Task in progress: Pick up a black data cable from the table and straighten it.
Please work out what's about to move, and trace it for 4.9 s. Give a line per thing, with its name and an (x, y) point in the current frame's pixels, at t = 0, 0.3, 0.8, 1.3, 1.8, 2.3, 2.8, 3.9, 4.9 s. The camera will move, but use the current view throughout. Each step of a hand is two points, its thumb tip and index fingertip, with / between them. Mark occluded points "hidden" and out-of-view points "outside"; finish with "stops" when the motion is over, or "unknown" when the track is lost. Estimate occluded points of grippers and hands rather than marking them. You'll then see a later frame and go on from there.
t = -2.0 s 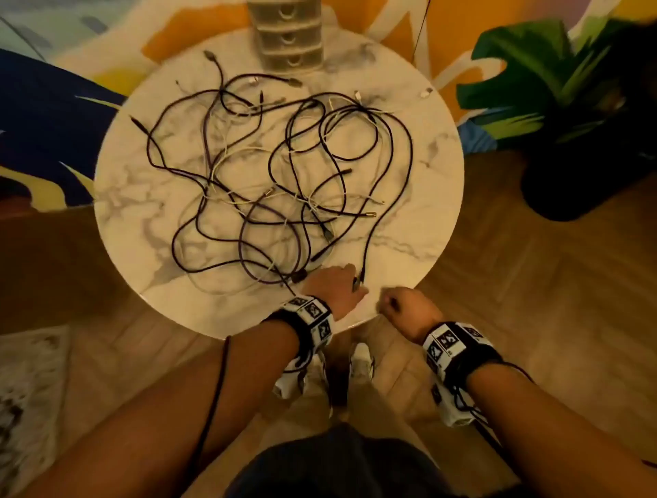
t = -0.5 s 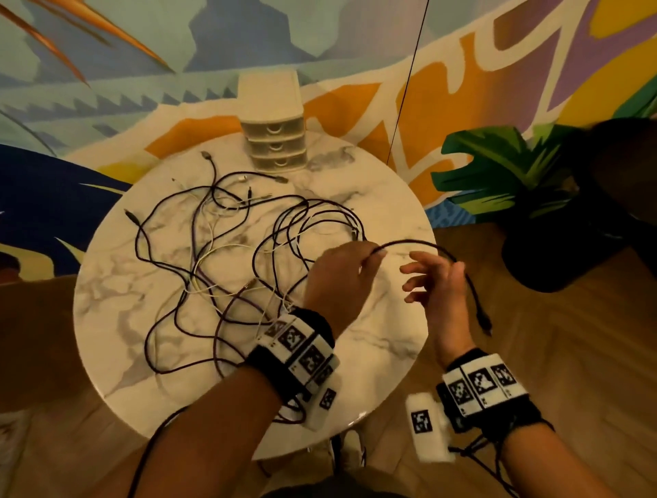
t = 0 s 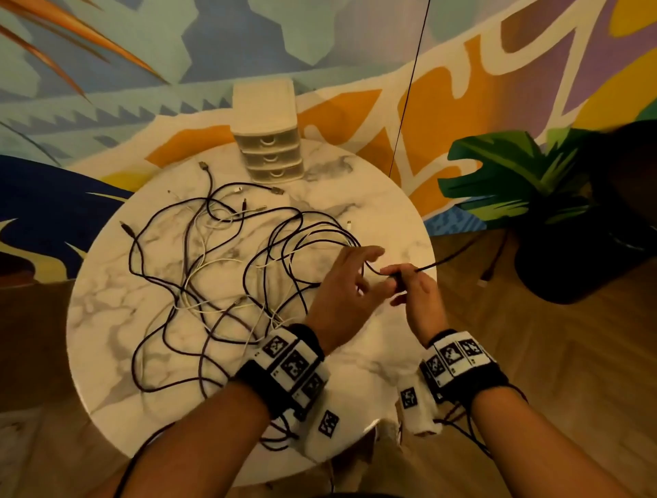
black data cable: (376, 271) (388, 253) (424, 231) (414, 219) (394, 230) (440, 271) (472, 373) (538, 342) (583, 341)
left hand: (393, 283)/(387, 251) (351, 307)/(349, 278) (425, 254)/(420, 225) (393, 226)/(386, 236) (345, 231)/(343, 233) (358, 316)/(339, 326) (474, 224)/(478, 242) (512, 230)/(533, 245) (578, 351)/(569, 350)
right hand: (400, 267)/(379, 276) (447, 235)/(423, 250) (453, 197)/(439, 216) (456, 201)/(424, 215) (451, 216)/(430, 228) (567, 210)/(553, 205) (459, 271)/(452, 302) (535, 383)/(546, 406) (583, 329)/(565, 294)

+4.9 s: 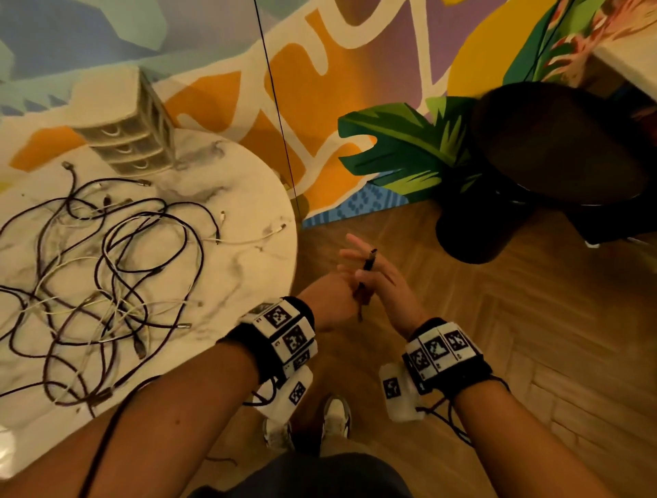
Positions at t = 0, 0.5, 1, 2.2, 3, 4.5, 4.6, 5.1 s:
black data cable: (364, 282) (342, 336) (327, 289) (173, 433) (176, 396) (260, 292) (267, 303) (339, 370)
black data cable: (51, 354) (51, 354) (51, 354) (133, 396) (137, 353) (186, 270) (210, 269) (258, 302)
left hand: (363, 293)/(367, 293) (359, 265)/(359, 263) (337, 285)/(342, 270) (155, 395)/(159, 387) (150, 366)/(158, 358) (57, 346)/(60, 359) (120, 359)/(114, 368) (129, 295)/(136, 300)
right hand: (354, 271)/(342, 242) (333, 284)/(328, 275) (312, 299)/(294, 294) (153, 354)/(143, 381) (150, 329)/(127, 358) (284, 231)/(251, 239) (294, 243)/(263, 247) (387, 294)/(366, 293)

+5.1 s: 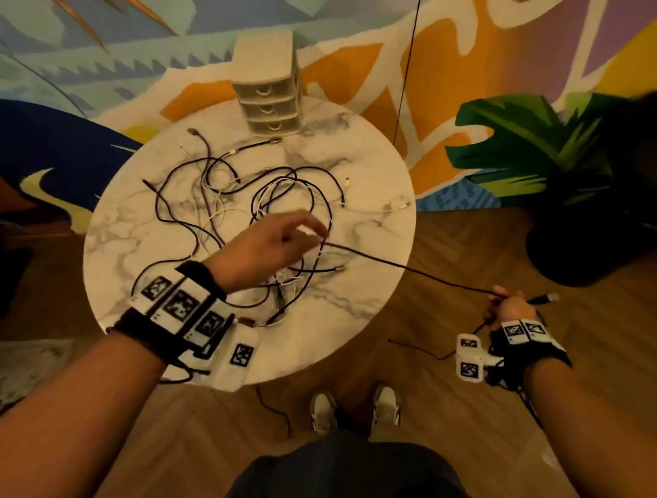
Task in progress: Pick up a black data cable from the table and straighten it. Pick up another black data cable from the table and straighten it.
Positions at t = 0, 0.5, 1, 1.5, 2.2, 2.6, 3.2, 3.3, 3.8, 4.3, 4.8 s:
black data cable: (411, 270) (413, 279) (441, 319) (463, 327) hidden hidden hidden hidden hidden hidden hidden
bunch of black data cables: hidden hidden hidden hidden (497, 283) (491, 324) (450, 296) (443, 297) (388, 269) (358, 266) (411, 287)
black data cable: hidden hidden hidden hidden hidden (308, 270) (308, 270) (308, 270) (301, 268) (317, 263) (333, 239)
left hand: (320, 238)/(324, 243) (427, 232)/(433, 236) (492, 265)/(495, 268) (507, 264)/(489, 259) (555, 216)/(537, 224) (508, 272)/(499, 265) (443, 258)/(438, 249) (386, 244)/(382, 238) (322, 279)/(324, 262) (303, 284)/(308, 279) (264, 237)/(267, 235)
right hand: (512, 293)/(486, 288) (491, 294)/(483, 305) (447, 274)/(431, 276) (448, 279)/(434, 267) (467, 315)/(474, 315) (462, 287)/(448, 285) (419, 273)/(423, 283) (417, 256)/(416, 277) (368, 249)/(367, 270) (330, 241)/(339, 259) (411, 228)/(399, 242)

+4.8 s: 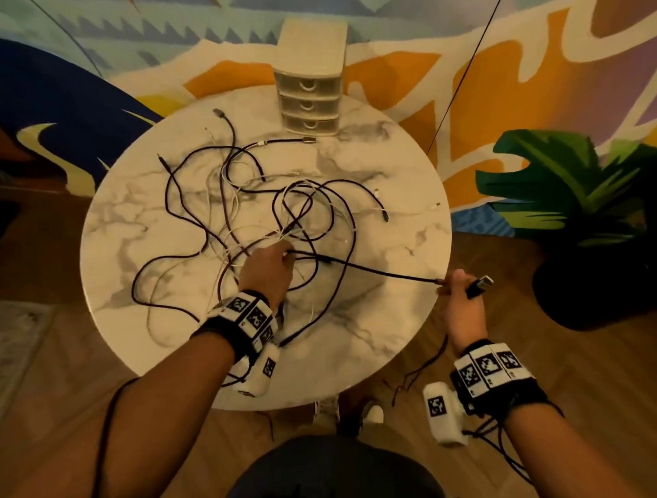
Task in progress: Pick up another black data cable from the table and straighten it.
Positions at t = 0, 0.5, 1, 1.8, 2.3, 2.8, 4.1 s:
bunch of black data cables: (448, 337) (357, 274) (441, 275) (439, 284) (380, 276) (418, 305) (451, 274)
black data cable: (370, 270) (323, 275) (366, 249) (359, 259) (346, 274) (351, 249) (409, 250)
left hand: (291, 253)/(294, 249) (306, 281)/(313, 285) (308, 236)/(304, 240) (308, 249)/(309, 248) (311, 280)/(313, 276) (300, 258)/(298, 261) (286, 269)/(285, 237)
right hand: (457, 271)/(440, 284) (341, 261)/(343, 281) (430, 259)/(418, 269) (422, 258)/(412, 273) (361, 261)/(365, 289) (403, 254)/(387, 238) (425, 248)/(430, 275)

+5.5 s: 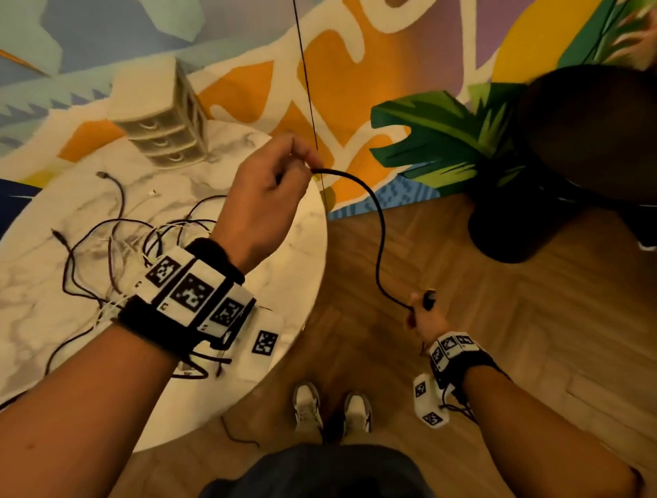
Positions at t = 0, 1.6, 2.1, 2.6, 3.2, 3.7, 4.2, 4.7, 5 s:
bunch of black data cables: (427, 303) hidden (373, 321) (315, 339) (208, 345) (248, 313) (266, 269) (338, 266) (313, 279)
black data cable: (237, 249) (237, 249) (237, 249) (250, 267) (251, 248) (247, 232) (241, 201) (204, 185) (225, 231)
left hand: (299, 167)/(323, 165) (413, 297)/(404, 285) (388, 322)/(375, 296) (231, 370)/(223, 364) (185, 292)/(209, 301) (225, 323)/(231, 326) (205, 276)/(211, 266) (228, 237)/(245, 254) (251, 242)/(276, 253)
right hand: (413, 291)/(405, 311) (369, 317)/(366, 302) (358, 323)/(357, 317) (296, 311)/(300, 340) (200, 296)/(192, 326) (244, 247)/(222, 265) (262, 203)/(248, 221) (340, 193)/(325, 227) (327, 222)/(300, 232)

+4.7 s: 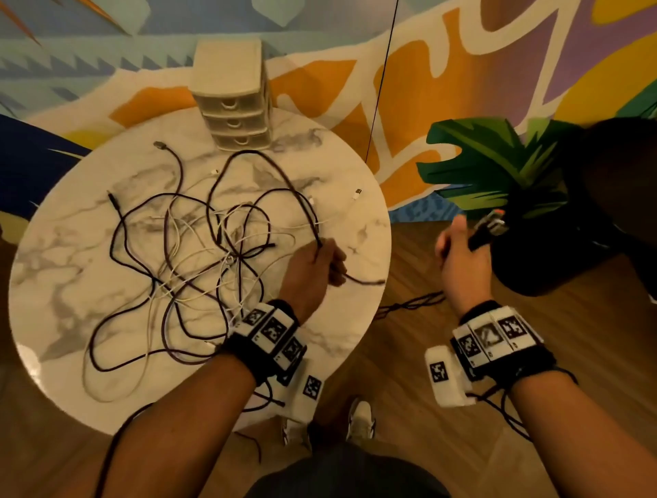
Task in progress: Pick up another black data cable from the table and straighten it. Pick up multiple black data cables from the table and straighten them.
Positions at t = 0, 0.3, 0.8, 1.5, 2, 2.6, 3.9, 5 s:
bunch of black data cables: (447, 287) (404, 294) (415, 277) (420, 292) (402, 305) (454, 284) (369, 281) (396, 233)
black data cable: (282, 177) (300, 226) (361, 306) (363, 319) (369, 303) (350, 260) (327, 219) (326, 204)
tangle of black and white cables: (195, 272) (195, 272) (195, 272) (195, 272) (195, 272) (203, 265) (170, 263) (201, 273)
left hand: (328, 239)/(343, 259) (359, 249)/(383, 264) (412, 222)/(408, 222) (424, 256)/(426, 257) (416, 259)/(425, 246) (231, 237)/(235, 250) (308, 217)/(316, 209) (245, 257)/(244, 254)
right hand: (461, 215)/(438, 247) (428, 239)/(396, 244) (394, 255)/(383, 274) (399, 268)/(399, 300) (401, 259)/(394, 271) (505, 213)/(478, 244) (346, 200)/(317, 233) (421, 133)/(395, 160)

